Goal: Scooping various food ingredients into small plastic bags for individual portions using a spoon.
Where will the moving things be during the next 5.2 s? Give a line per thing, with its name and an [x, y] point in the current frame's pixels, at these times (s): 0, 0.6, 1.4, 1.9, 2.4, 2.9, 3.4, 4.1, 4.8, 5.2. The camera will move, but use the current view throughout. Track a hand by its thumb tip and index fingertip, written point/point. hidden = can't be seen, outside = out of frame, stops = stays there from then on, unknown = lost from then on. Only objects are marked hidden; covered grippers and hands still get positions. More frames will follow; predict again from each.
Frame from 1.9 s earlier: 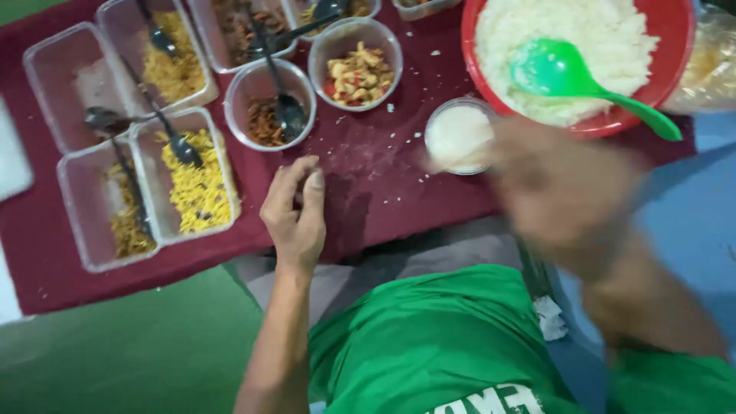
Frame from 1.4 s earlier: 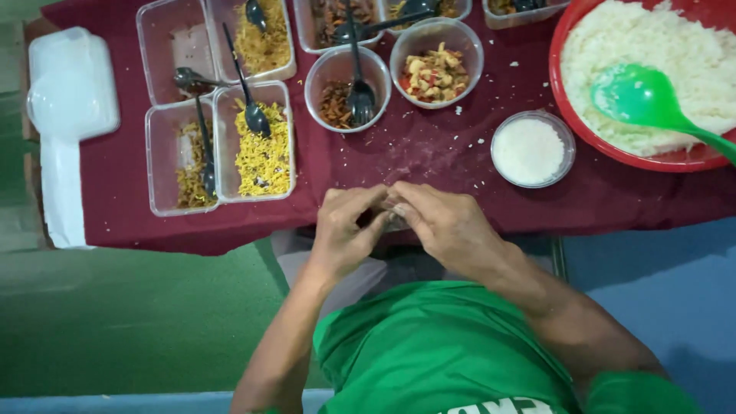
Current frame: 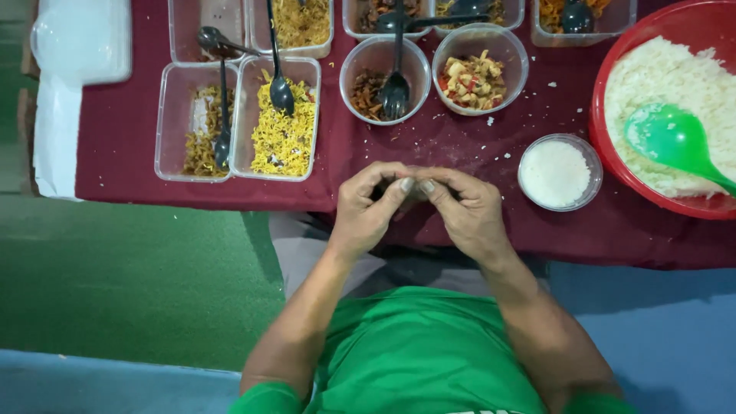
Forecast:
small clear plastic bag: [414, 193] [414, 194] [423, 190] [419, 193] [421, 189] [423, 199] [420, 188] [427, 183] stops
left hand: [409, 180]/[413, 174] [406, 180]/[410, 177] [446, 219]/[428, 164] [410, 183]/[417, 179] [416, 187]/[415, 171] [461, 228]/[445, 163] [463, 192]/[447, 164] [464, 179]/[446, 178] [441, 179]/[442, 174] [456, 192]/[448, 179]
right hand: [422, 181]/[412, 173] [423, 185]/[416, 178] [415, 194]/[431, 194] [417, 194]/[423, 191] [425, 189]/[428, 189] [419, 200]/[430, 199] [429, 184]/[432, 189] [430, 195]/[448, 182] [416, 195]/[428, 175] [435, 196]/[434, 185]

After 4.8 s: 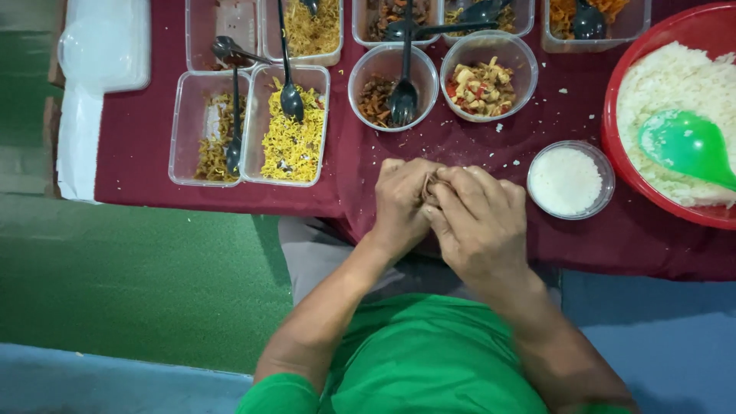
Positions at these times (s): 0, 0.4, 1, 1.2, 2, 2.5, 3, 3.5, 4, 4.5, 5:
black plastic fork: [406, 75] [406, 75] [406, 75] [406, 75] [406, 75] [406, 75] [406, 75] [406, 75] [406, 75] [391, 81] [479, 29]
left hand: [447, 185]/[447, 180] [462, 198]/[454, 185] [452, 210]/[451, 189] [452, 211]/[446, 193] [463, 204]/[457, 185] [458, 206]/[450, 191] [459, 199]/[442, 195] [459, 196]/[429, 204] stops
right hand: [420, 200]/[433, 181] [440, 202]/[439, 191] [429, 213]/[426, 200] [425, 215]/[424, 196] [435, 206]/[440, 191] [437, 215]/[440, 195] [456, 174]/[463, 153] [430, 24]/[448, 18] [385, 22]/outside [371, 36]/[381, 30] outside/[538, 23]

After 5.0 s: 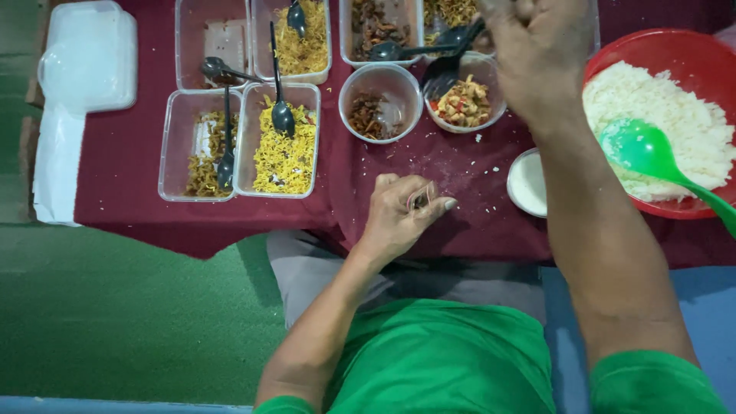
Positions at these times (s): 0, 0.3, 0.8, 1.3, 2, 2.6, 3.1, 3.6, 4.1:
black plastic fork: [462, 48] [490, 62] [500, 72] [501, 70] [490, 81] [497, 76] [507, 88] [466, 144] [447, 163]
left hand: [452, 200]/[424, 212] [454, 202]/[428, 210] [456, 202]/[428, 211] [455, 203]/[430, 211] [455, 203]/[430, 210] [455, 202]/[431, 209] [453, 201]/[427, 210] [451, 202]/[417, 213] [454, 211]/[430, 198]
right hand: outside/[515, 42] [501, 23]/[522, 34] [511, 39]/[530, 55] [510, 42]/[531, 53] [496, 51]/[519, 68] [514, 35]/[527, 55] [545, 36]/[542, 50] [483, 103]/[485, 113] [453, 148]/[465, 141]

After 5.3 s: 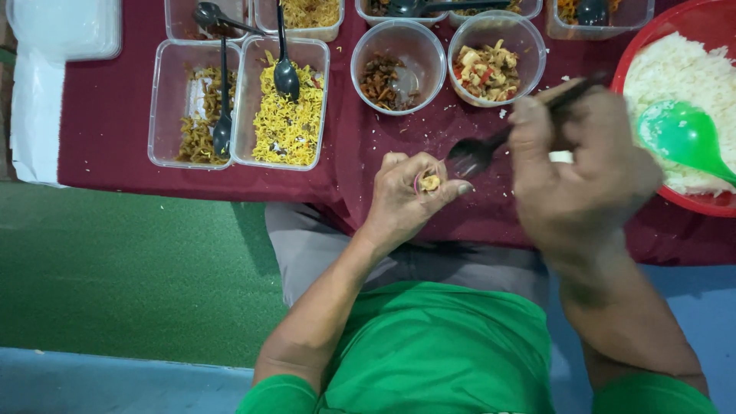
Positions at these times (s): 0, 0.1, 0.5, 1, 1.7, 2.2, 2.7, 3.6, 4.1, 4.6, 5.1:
black plastic fork: [508, 132] [543, 116] [471, 158] [566, 39] [515, 56] [514, 54] [524, 52] [526, 50] [525, 54] [532, 48] [541, 46]
right hand: [531, 98]/[549, 108] [566, 83]/[586, 96] [482, 144]/[485, 137] [611, 5]/[616, 15] [523, 39]/[541, 51] [519, 41]/[534, 45] [537, 26]/[554, 49] [546, 19]/[561, 42] [546, 13]/[555, 39] [572, 10]/[570, 30] [588, 3]/[580, 21]

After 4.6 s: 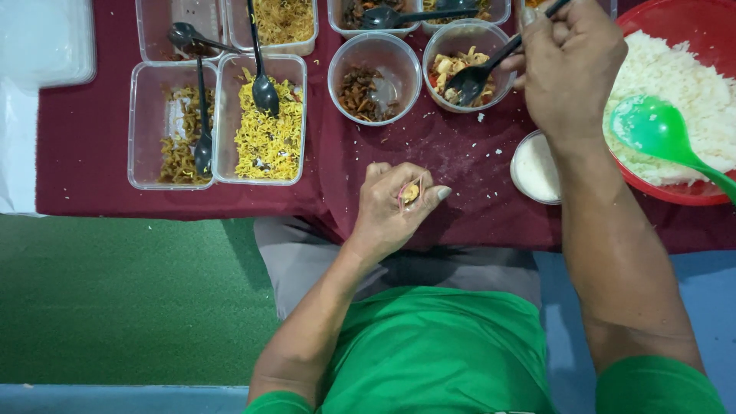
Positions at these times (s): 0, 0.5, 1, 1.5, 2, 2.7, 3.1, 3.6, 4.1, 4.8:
black plastic fork: [501, 54] [511, 51] [493, 92] [472, 128] [463, 144] [449, 179] [458, 184] [545, 90] [484, 50] [470, 54]
left hand: [446, 188]/[426, 198] [445, 187]/[426, 196] [442, 186]/[423, 194] [449, 192]/[399, 206] [448, 194]/[401, 206] [446, 199]/[423, 190] [445, 195]/[425, 191] [445, 194]/[421, 197] stops
right hand: [537, 16]/[536, 35] [552, 8]/[545, 26] [525, 33]/[523, 46] [492, 84]/[495, 78] [474, 113]/[483, 105] [453, 175]/[455, 166] [473, 178]/[475, 172] [586, 76]/[606, 70] [491, 33]/[502, 34] [471, 40]/[480, 43]

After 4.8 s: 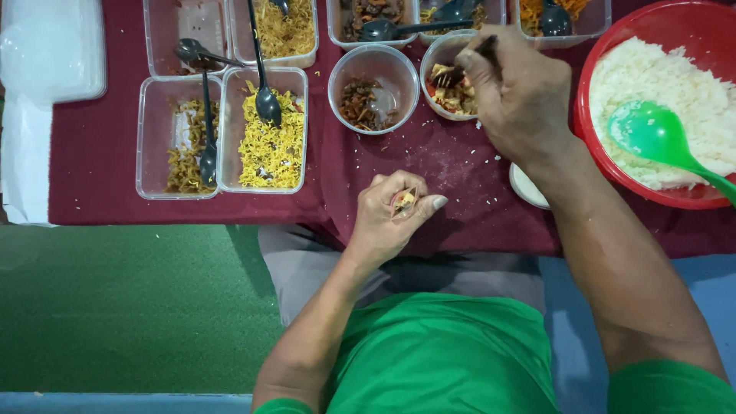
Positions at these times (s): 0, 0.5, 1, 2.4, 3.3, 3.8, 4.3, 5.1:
black plastic fork: [465, 64] [476, 63] [488, 69] [517, 65] [467, 139] [463, 147] [463, 156] [438, 192]
left hand: [441, 199]/[422, 204] [442, 200]/[424, 204] [443, 200]/[425, 204] [444, 199]/[427, 203] [436, 205]/[421, 198] [441, 204]/[408, 212] [441, 201]/[417, 198] [443, 204]/[420, 201]
right hand: [466, 51]/[475, 53] [482, 43]/[492, 42] [498, 37]/[528, 72] [551, 18]/[547, 40] [488, 93]/[482, 96] [484, 102]/[478, 102] [488, 122]/[489, 119] [453, 187]/[453, 176]

